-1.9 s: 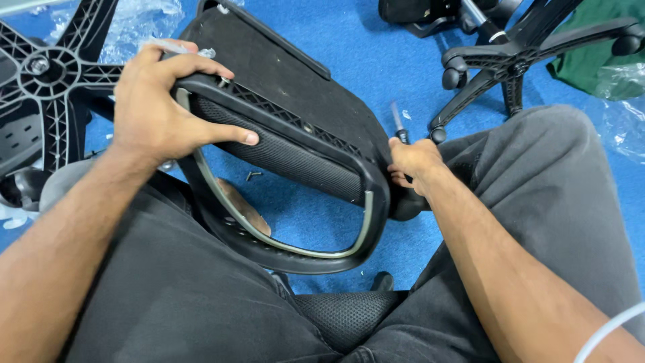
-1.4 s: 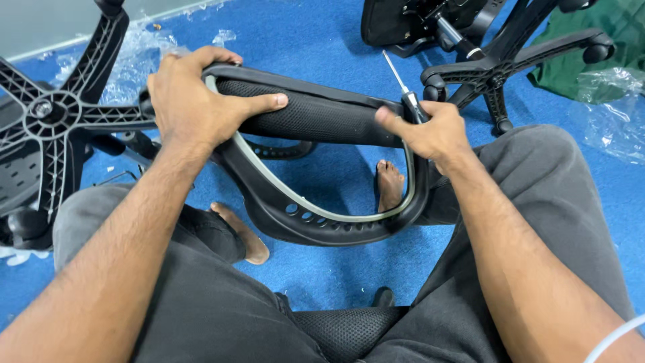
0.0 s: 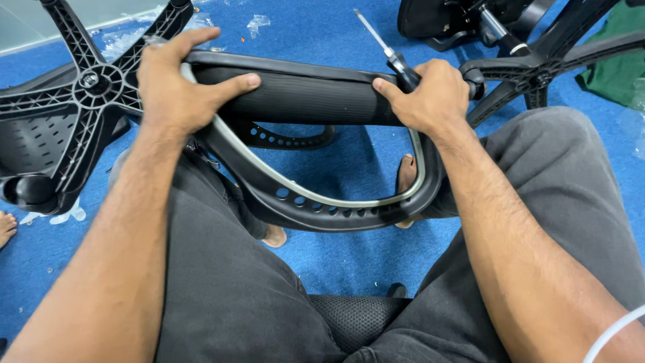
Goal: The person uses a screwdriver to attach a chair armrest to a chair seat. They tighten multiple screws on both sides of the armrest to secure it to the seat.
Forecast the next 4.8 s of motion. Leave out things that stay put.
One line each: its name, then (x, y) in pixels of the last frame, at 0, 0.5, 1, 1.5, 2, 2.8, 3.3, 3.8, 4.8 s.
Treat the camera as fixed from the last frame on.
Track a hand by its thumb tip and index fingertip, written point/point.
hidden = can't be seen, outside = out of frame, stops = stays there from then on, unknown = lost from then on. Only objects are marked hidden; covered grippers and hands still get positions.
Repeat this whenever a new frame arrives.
black chair seat with loop armrests: (310, 109) (309, 112) (306, 116) (307, 120) (308, 115) (313, 99) (328, 95) (336, 101) (332, 104)
black-handled screwdriver: (396, 61) (391, 59) (396, 60) (384, 64) (379, 54) (410, 21) (381, 24) (387, 28) (385, 37)
left hand: (251, 87)/(214, 37) (241, 99)/(201, 41) (255, 147)/(224, 63) (249, 145)/(206, 68) (247, 137)/(207, 72) (270, 118)/(212, 54) (307, 110)/(315, 66) (304, 106)/(327, 77) (304, 101)/(309, 65)
right hand: (377, 87)/(408, 97) (372, 82)/(407, 86) (373, 83)/(407, 79) (368, 89)/(401, 81) (369, 76)/(403, 66) (384, 57)/(421, 52) (368, 56)/(406, 41) (374, 60)/(404, 56) (369, 65)/(396, 67)

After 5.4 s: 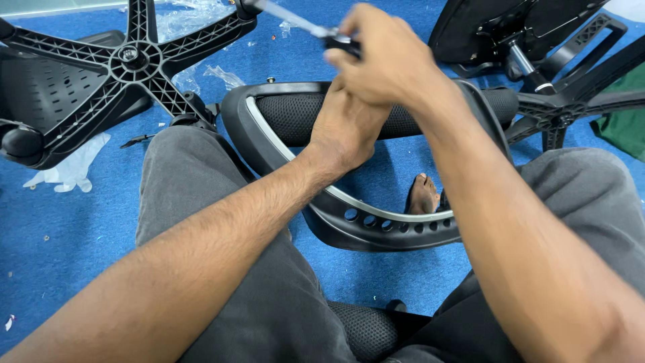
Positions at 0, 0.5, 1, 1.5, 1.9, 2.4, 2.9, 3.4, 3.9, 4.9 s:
black chair seat with loop armrests: (388, 123) (389, 127) (389, 129) (407, 138) (382, 148) (390, 148) (384, 141) (382, 140) (386, 136) (370, 146)
black-handled screwdriver: (333, 38) (283, 66) (282, 86) (313, 99) (323, 112) (335, 87) (353, 76) (355, 20) (346, 8) (318, 3)
left hand: (368, 121)/(385, 97) (361, 130)/(370, 100) (364, 137)/(377, 94) (400, 135)/(403, 120) (397, 227)/(414, 215) (339, 162)/(297, 102) (335, 159)/(304, 102) (343, 158)/(303, 102) (338, 156)/(299, 101) (308, 36)/(302, 52)
right hand: (338, 64)/(352, 36) (290, 95)/(282, 78) (285, 121)/(299, 96) (324, 145)/(305, 88) (330, 149)/(313, 95) (338, 127)/(324, 106) (377, 105)/(355, 84) outside outside outside

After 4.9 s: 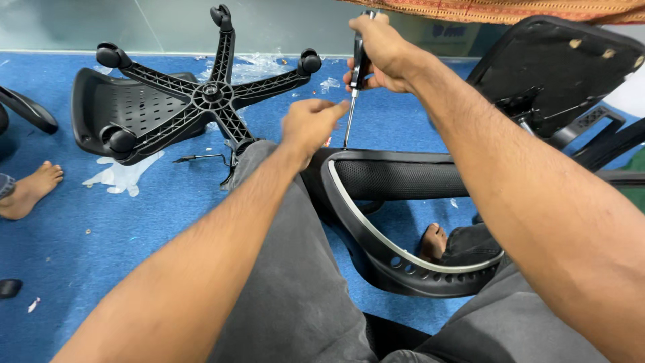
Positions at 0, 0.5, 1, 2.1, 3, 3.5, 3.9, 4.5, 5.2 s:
black-handled screwdriver: (357, 81) (355, 84) (346, 80) (345, 83) (352, 92) (359, 93) (354, 89) (348, 89) (357, 95)
left hand: (348, 103)/(340, 114) (358, 115)/(359, 122) (356, 122)/(349, 126) (356, 130)/(354, 133) (354, 135)/(357, 140) (355, 140)/(353, 141) (359, 140)/(352, 136) (355, 137)/(350, 136) (356, 138)/(355, 138)
right hand: (358, 27)/(362, 36) (355, 46)/(343, 60) (341, 75)/(351, 66) (340, 86)/(341, 76) (348, 76)/(341, 73) (346, 79)/(340, 73) (348, 90)/(351, 86) (337, 97)/(344, 92) (341, 86)/(341, 81)

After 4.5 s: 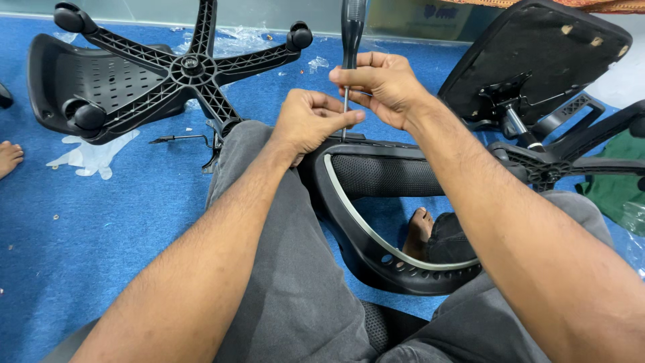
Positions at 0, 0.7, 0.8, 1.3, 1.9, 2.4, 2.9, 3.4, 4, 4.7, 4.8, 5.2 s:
black chair seat with loop armrests: (395, 179) (395, 179) (395, 179) (395, 179) (397, 178) (399, 185) (385, 178) (383, 171) (384, 173) (384, 180) stops
black-handled screwdriver: (349, 67) (358, 73) (350, 75) (349, 75) (407, 104) (394, 128) (381, 107) (366, 85) (363, 81) (369, 88) (367, 89) (362, 89)
left hand: (355, 118)/(349, 117) (355, 119)/(354, 120) (356, 117)/(357, 121) (355, 118)/(356, 126) (349, 168)/(326, 136) (338, 175)/(318, 140) (353, 197)/(323, 142) (351, 189)/(326, 138) (354, 184)/(327, 133) (355, 188)/(330, 134) stops
right hand: (337, 75)/(344, 70) (341, 63)/(341, 58) (349, 53)/(336, 53) (335, 60)/(333, 63) (410, 79)/(400, 91) (390, 106)/(384, 115) (388, 85)/(377, 91) (376, 59)/(367, 65) (371, 58)/(358, 61) (380, 68)/(367, 70) (378, 68)/(365, 70) (370, 65)/(358, 68)

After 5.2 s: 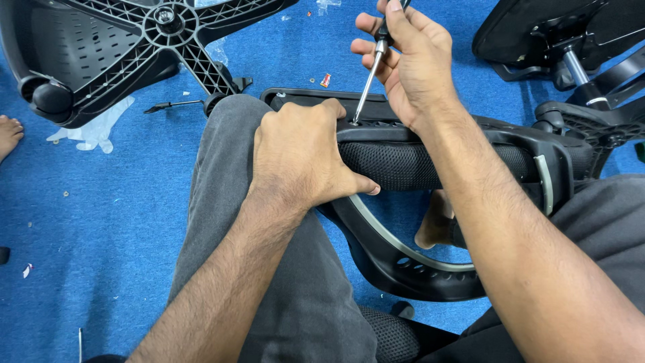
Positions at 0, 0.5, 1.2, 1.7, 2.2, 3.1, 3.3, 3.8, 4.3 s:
black-handled screwdriver: (382, 42) (374, 40) (367, 27) (356, 28) (364, 23) (377, 27) (373, 32) (364, 14) (381, 17)
left hand: (371, 193)/(336, 117) (361, 109)/(344, 105) outside outside outside outside outside outside outside
right hand: (395, 4)/(376, 9) (392, 6)/outside (373, 36)/(355, 29) (364, 35)/(347, 46) (359, 35)/(358, 26) (348, 38)/(355, 43) (363, 10)/(353, 26) (350, 23)/(340, 32) (348, 35)/(343, 29)

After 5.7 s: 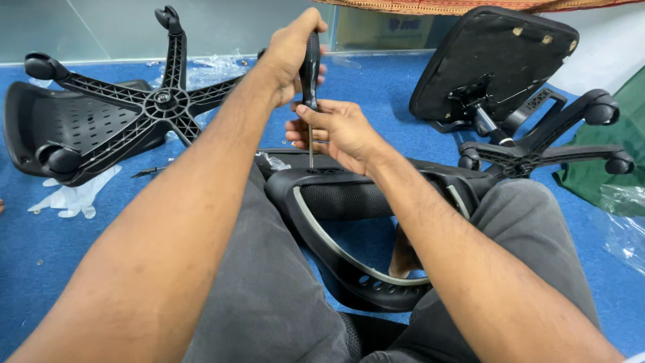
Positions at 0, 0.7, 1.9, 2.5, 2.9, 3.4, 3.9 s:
black-handled screwdriver: (309, 97) (309, 92) (312, 95) (318, 98) (310, 89) (310, 90) (396, 122)
left hand: (325, 24)/(316, 45) (326, 36)/(312, 59) (329, 46)/(310, 45) (330, 39)/(319, 46) (321, 38)/(302, 47) (330, 40)/(319, 51) (321, 163)/(300, 163)
right hand: (303, 109)/(297, 113) (298, 104)/(297, 109) (298, 96)/(305, 105) (303, 86)/(311, 96) (293, 94)/(309, 103) (293, 92)/(303, 95) (393, 95)/(387, 108)

